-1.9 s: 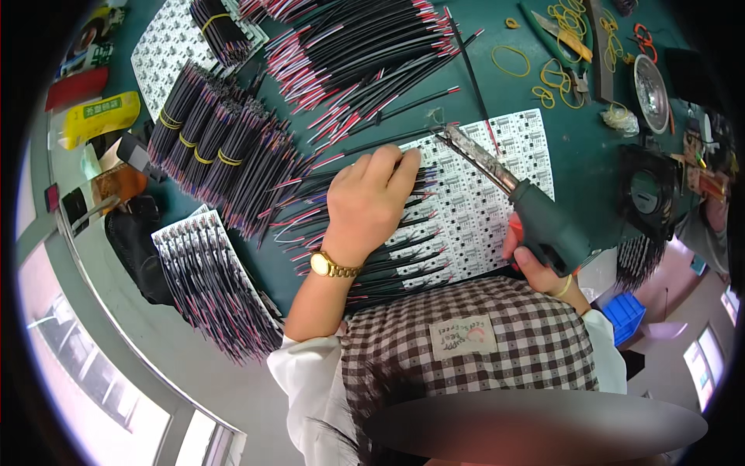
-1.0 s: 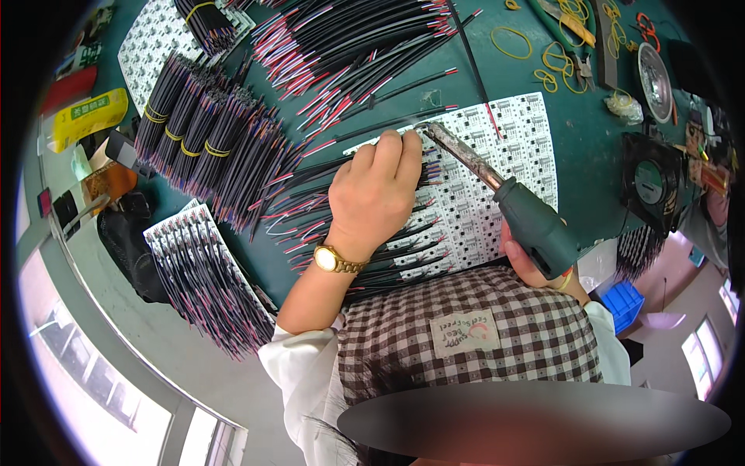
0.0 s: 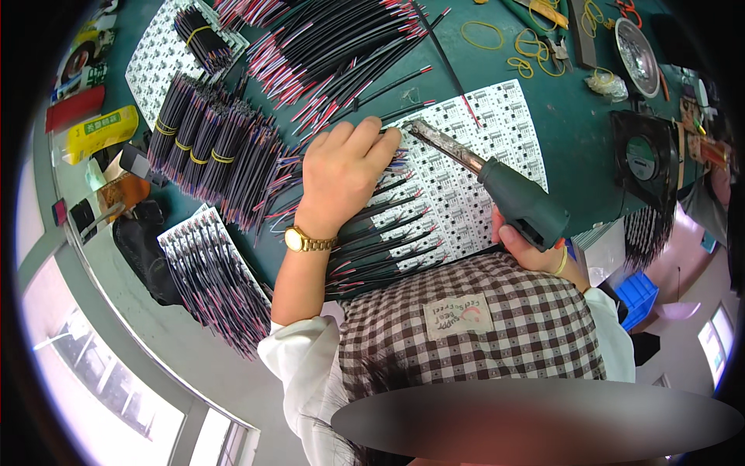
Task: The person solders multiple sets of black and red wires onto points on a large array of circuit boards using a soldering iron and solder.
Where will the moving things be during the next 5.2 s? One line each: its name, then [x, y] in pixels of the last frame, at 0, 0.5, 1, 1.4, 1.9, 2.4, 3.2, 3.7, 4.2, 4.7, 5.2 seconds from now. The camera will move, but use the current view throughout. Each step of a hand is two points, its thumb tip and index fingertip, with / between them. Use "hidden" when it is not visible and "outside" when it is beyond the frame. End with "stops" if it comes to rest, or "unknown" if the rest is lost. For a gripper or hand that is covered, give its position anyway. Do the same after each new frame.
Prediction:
green soldering gun: [498, 179] [508, 181] [517, 183] [505, 186] [521, 193] [506, 206] [520, 207] [504, 211] [498, 209] [523, 212] [520, 222]
handful of thin black wires: [391, 160] [393, 162] [392, 241] [396, 176] [395, 176] [391, 180] [391, 185] [386, 173] [384, 173] [380, 176] [375, 184]
left hand: [378, 147]/[392, 133] [381, 149]/[392, 137] [399, 199]/[405, 167] [380, 170]/[399, 160] [387, 174]/[403, 150] [390, 172]/[393, 158] [399, 175]/[397, 164] [397, 171]/[395, 161] [396, 170]/[394, 160] [393, 172]/[390, 163] [381, 190]/[372, 172]
right hand: [497, 231]/[492, 210] [497, 234]/[496, 221] [508, 244]/[500, 200] [499, 241]/[493, 203] [502, 246]/[497, 213] [498, 255]/[491, 230] [512, 268]/[497, 217] [501, 262]/[494, 244] [494, 261]/[491, 256] [517, 266]/[501, 228] [515, 275]/[497, 234]

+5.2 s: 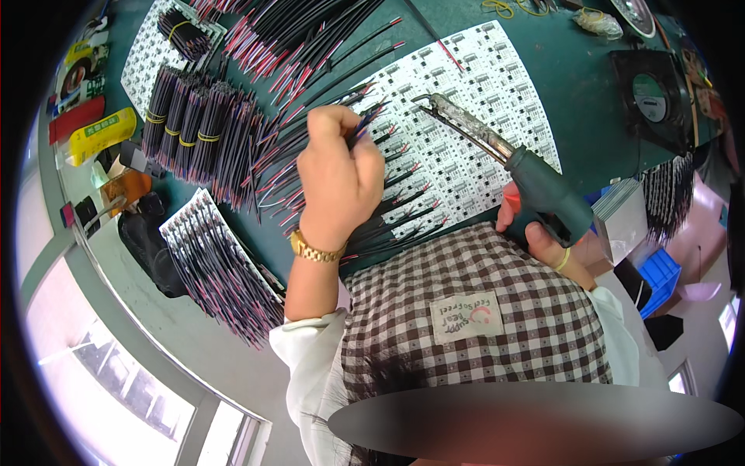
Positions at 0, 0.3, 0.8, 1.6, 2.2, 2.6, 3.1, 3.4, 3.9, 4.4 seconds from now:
green soldering gun: [526, 169] [525, 174] [508, 178] [526, 177] [508, 178] [536, 170] [536, 180] [520, 189] [504, 192] [513, 193]
handful of thin black wires: [356, 130] [366, 129] [381, 126] [383, 123] [382, 125] [385, 124] [347, 151] [381, 144] stops
left hand: [364, 137]/[352, 117] [378, 126]/[368, 119] [392, 123]/[384, 114] [392, 129]/[384, 113] [392, 128]/[390, 118] [392, 127]/[391, 113] [352, 138]/[345, 125] [397, 139]/[385, 134] stops
right hand: [524, 230]/[502, 186] [521, 235]/[500, 192] [498, 234]/[497, 227] [509, 244]/[500, 189] [500, 245]/[499, 216] [521, 231]/[504, 196] [530, 239]/[509, 186] [511, 251]/[498, 196] [501, 240]/[494, 216] [505, 243]/[497, 206]

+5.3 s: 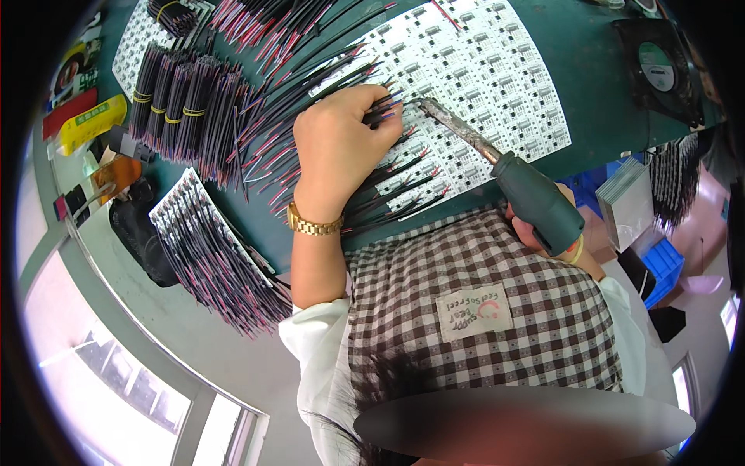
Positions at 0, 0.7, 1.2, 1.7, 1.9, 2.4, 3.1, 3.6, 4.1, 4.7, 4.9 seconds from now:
green soldering gun: [512, 174] [526, 174] [562, 196] [550, 186] [546, 187] [550, 179] [558, 197] [536, 187] [519, 187] [538, 187] [544, 186]
handful of thin black wires: [375, 114] [309, 121] [395, 130] [377, 128] [373, 121] [365, 126] [369, 128] [385, 125] [386, 126] [390, 121] [391, 120]
left hand: [394, 109]/[384, 98] [338, 115]/[334, 95] [406, 125]/[397, 121] [384, 126]/[374, 112] [382, 120]/[368, 105] [381, 112]/[373, 100] [398, 118]/[382, 116] [400, 119]/[388, 117] [403, 122]/[391, 122] [402, 117]/[390, 115] [404, 116]/[392, 114]
right hand: [511, 220]/[505, 193] [511, 210]/[509, 192] [531, 235]/[526, 195] [533, 229]/[523, 186] [530, 229]/[523, 188] [528, 221]/[523, 183] [524, 240]/[515, 191] [519, 231]/[513, 189] [510, 224]/[506, 203] [519, 230]/[512, 190] [529, 232]/[522, 185]

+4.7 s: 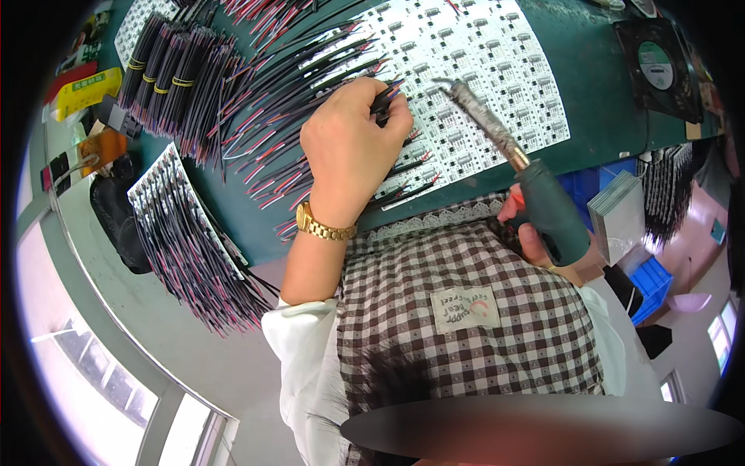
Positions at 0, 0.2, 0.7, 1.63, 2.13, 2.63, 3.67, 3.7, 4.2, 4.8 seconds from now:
green soldering gun: [536, 183] [543, 180] [518, 177] [528, 191] [538, 200] [523, 197] [520, 196] [519, 196] [534, 203] [532, 205]
handful of thin black wires: [381, 104] [381, 103] [382, 102] [311, 119] [386, 128] [399, 132] [391, 122] [390, 124] [394, 129] [389, 144]
left hand: [394, 100]/[381, 98] [396, 100]/[383, 97] [398, 104]/[388, 97] [342, 109]/[339, 94] [397, 119]/[394, 114] [407, 129]/[404, 124] [405, 125]/[401, 117] [404, 124]/[400, 117] [402, 127]/[401, 115] [406, 138]/[397, 132]
right hand: [515, 228]/[508, 186] [526, 229]/[519, 179] [510, 226]/[508, 182] [520, 231]/[509, 195] [530, 236]/[521, 197] [510, 232]/[507, 211] [513, 231]/[509, 201] [514, 231]/[509, 204] [516, 218]/[514, 209] [512, 226]/[515, 210]

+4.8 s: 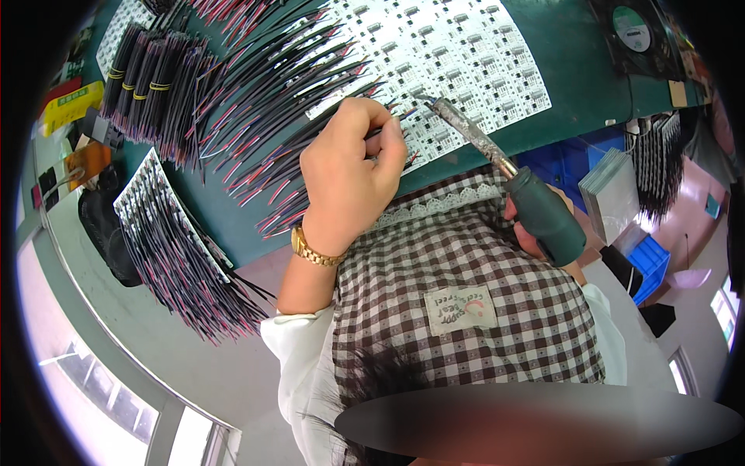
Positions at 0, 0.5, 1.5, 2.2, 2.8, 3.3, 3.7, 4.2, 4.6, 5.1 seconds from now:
green soldering gun: [525, 189] [516, 195] [513, 201] [543, 187] [533, 166] [522, 177] [525, 200] [520, 204] [536, 205] [522, 205]
single thin black wire: hidden hidden hidden hidden [219, 89] [385, 131] [398, 145] [405, 143] stops
left hand: [391, 126]/[381, 121] [396, 130]/[390, 133] [393, 130]/[385, 131] [395, 129]/[389, 129] [215, 98]/[207, 107] [376, 143]/[377, 142] [401, 149]/[393, 158] [401, 149]/[394, 156] [396, 152]/[389, 157] [399, 145]/[395, 144]
right hand: [505, 211]/[507, 194] [507, 217]/[506, 199] [498, 222]/[500, 202] [524, 221]/[513, 183] [518, 205]/[511, 167] [515, 207]/[505, 175] [515, 226]/[510, 213] [505, 231]/[503, 209] [516, 237]/[511, 218] [508, 238]/[507, 212]

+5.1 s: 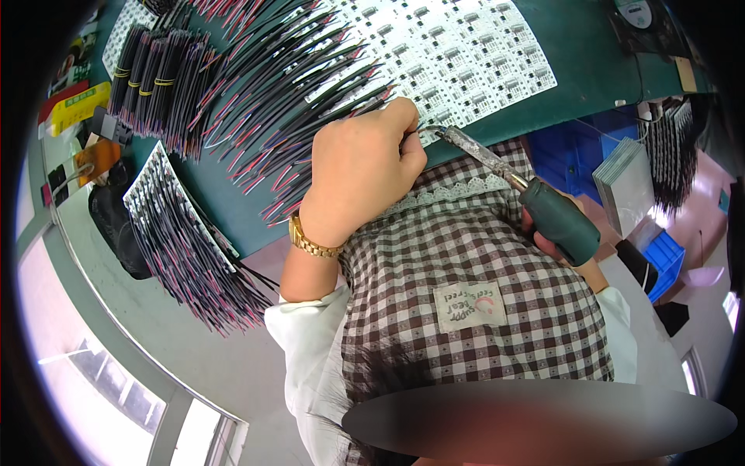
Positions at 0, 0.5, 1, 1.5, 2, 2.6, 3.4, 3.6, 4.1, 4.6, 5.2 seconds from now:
green soldering gun: [540, 199] [551, 194] [621, 40] [577, 57] [595, 101] [582, 61] [550, 93] [549, 96] [561, 102] [600, 93] [565, 101]
black cable with red and white leads: outside outside outside outside outside [336, 19] [363, 39] [364, 40] [366, 45] [365, 38] [360, 43]
left hand: [409, 135]/[405, 134] [408, 137]/[406, 135] [425, 135]/[417, 111] [382, 97]/[361, 55] outside [355, 9]/[342, 8] [369, 25]/[354, 28] stops
right hand: [525, 233]/[524, 207] [530, 223]/[531, 194] [617, 78]/[580, 46] [555, 80]/[544, 52] [563, 124]/[556, 78] [553, 136]/[544, 82] [536, 159]/[529, 114] [534, 156]/[530, 132] [537, 157]/[539, 142] [566, 158]/[555, 115] [543, 160]/[541, 146]

